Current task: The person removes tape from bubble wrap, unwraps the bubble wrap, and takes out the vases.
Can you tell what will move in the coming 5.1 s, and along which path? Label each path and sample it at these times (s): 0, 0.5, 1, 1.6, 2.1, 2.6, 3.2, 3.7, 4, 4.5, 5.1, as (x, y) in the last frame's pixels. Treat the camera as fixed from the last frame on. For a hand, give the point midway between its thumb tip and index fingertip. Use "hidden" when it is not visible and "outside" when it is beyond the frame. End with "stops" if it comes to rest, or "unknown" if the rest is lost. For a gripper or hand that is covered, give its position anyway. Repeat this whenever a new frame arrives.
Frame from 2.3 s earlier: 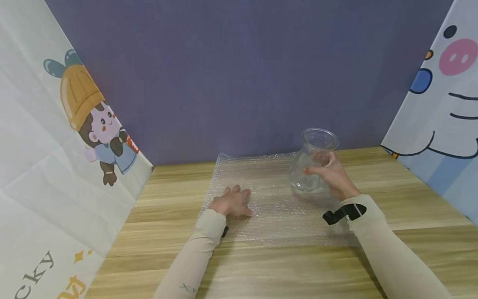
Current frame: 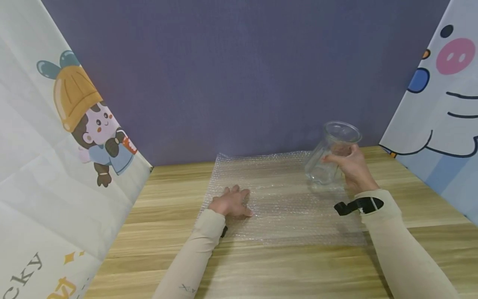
clear glass vase: (331, 154) (334, 154) (338, 154) (342, 152) (346, 154) (347, 154) (348, 154) (351, 153) (353, 153) (358, 154) (360, 157)
right hand: (334, 151) (337, 149) (340, 148) (344, 146) (348, 144) (349, 145) (351, 147) (353, 149) (356, 149) (362, 150) (364, 152)

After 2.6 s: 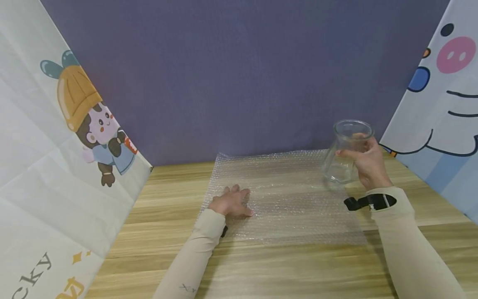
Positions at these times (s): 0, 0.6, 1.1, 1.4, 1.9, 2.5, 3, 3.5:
clear glass vase: (347, 153) (348, 154) (351, 152) (353, 152) (358, 153) (360, 156) (362, 156) hidden
right hand: (349, 145) (351, 146) (353, 148) (356, 148) (362, 149) stops

